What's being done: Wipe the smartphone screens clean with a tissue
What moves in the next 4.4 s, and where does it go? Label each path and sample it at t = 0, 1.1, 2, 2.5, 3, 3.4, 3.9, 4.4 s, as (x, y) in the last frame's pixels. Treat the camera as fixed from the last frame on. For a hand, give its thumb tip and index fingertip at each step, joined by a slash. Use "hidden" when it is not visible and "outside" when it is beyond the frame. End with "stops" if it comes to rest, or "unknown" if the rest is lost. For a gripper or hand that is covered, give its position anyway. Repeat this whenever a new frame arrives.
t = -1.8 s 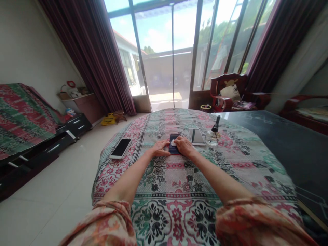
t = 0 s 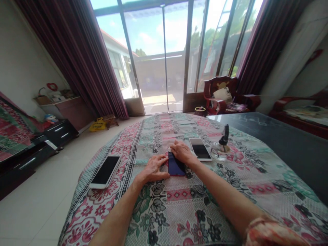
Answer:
white tissue: (170, 149) (176, 158) (178, 150) (179, 147) (179, 158) (180, 166) (170, 148) (175, 149)
right hand: (172, 149)/(172, 152) (178, 156)/(178, 160) (179, 151)/(180, 153) (180, 148)/(181, 150) (181, 159)/(181, 161) (182, 166)/(183, 169) (171, 148)/(173, 150) (177, 148)/(178, 150)

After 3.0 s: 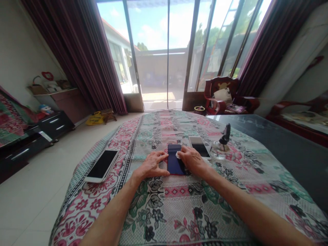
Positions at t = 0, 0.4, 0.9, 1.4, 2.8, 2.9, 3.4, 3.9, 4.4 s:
white tissue: (178, 155) (179, 163) (169, 145) (174, 146) (170, 146) (170, 145) (178, 151) stops
right hand: (180, 156)/(180, 158) (181, 164)/(181, 166) (171, 145)/(172, 147) (176, 145)/(177, 147) (171, 144)/(172, 147) (172, 144)/(173, 148) (179, 151)/(180, 154) stops

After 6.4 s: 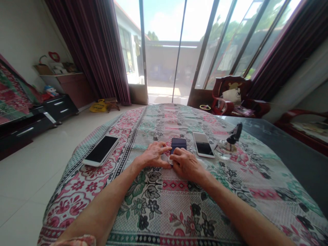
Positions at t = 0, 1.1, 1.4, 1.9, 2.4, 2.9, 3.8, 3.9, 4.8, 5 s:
white tissue: (171, 161) (178, 151) (175, 159) (174, 147) (172, 155) (172, 161) (174, 164) (176, 165) (181, 163) (182, 164)
right hand: (173, 161)/(173, 164) (181, 152)/(177, 151) (179, 160)/(176, 162) (176, 148)/(175, 151) (175, 156)/(174, 159) (177, 161)/(174, 162) (178, 164)/(178, 169) (180, 164)/(180, 169) (184, 163)/(186, 169) (186, 164)/(187, 170)

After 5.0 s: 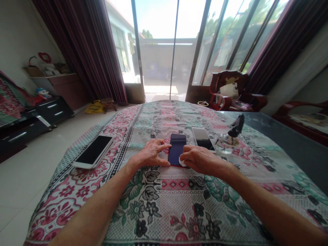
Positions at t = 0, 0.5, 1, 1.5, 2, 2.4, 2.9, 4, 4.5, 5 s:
white tissue: (182, 161) (184, 155) (170, 156) (173, 150) (183, 150) (182, 149) (178, 134) (171, 141) (164, 154) (169, 153)
dark blue smartphone with red edge: (177, 150) (178, 150) (178, 149) (178, 151) (178, 150) (178, 150) (178, 151) (174, 157) stops
left hand: (169, 166)/(171, 147) (169, 165)/(172, 147) (168, 165)/(171, 147) (169, 165)/(171, 146) (169, 166)/(171, 147) (169, 166)/(171, 147) (171, 168)/(171, 146) (164, 174)/(168, 144) stops
right hand: (186, 161)/(188, 167) (189, 154)/(188, 159) (173, 158)/(173, 161) (176, 150)/(175, 153) (184, 150)/(183, 154) (183, 149)/(183, 153) (179, 133)/(179, 136) (174, 141)/(171, 142) (167, 153)/(166, 156) (173, 153)/(169, 155)

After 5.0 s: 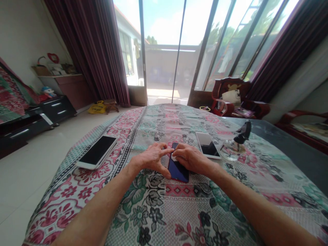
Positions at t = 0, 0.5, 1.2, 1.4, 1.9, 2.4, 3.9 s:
white tissue: (174, 157) (179, 158) (181, 160) (181, 160) (178, 157) (176, 152) (173, 141)
left hand: (168, 178)/(175, 151) (171, 177)/(175, 150) (172, 176)/(175, 149) (172, 176)/(174, 149) (172, 176)/(174, 149) (173, 175)/(174, 149) (175, 176)/(175, 149)
right hand: (177, 157)/(173, 159) (183, 158)/(178, 160) (186, 159)/(183, 163) (185, 158)/(180, 161) (181, 157)/(179, 161) (177, 151)/(177, 156) (174, 140)/(174, 144)

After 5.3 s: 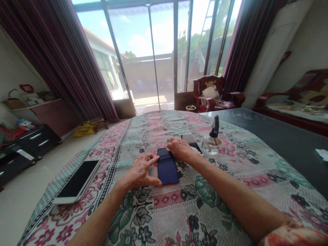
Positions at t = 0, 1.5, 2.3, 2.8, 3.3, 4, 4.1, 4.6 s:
white tissue: (168, 148) (170, 149) (173, 169) (171, 165) (166, 147) (173, 173) (171, 169) (160, 152)
right hand: (168, 148)/(169, 151) (173, 152)/(172, 155) (176, 170)/(174, 172) (174, 167)/(173, 170) (166, 147)/(168, 150) (176, 175)/(175, 177) (175, 171)/(174, 174) (161, 153)/(163, 156)

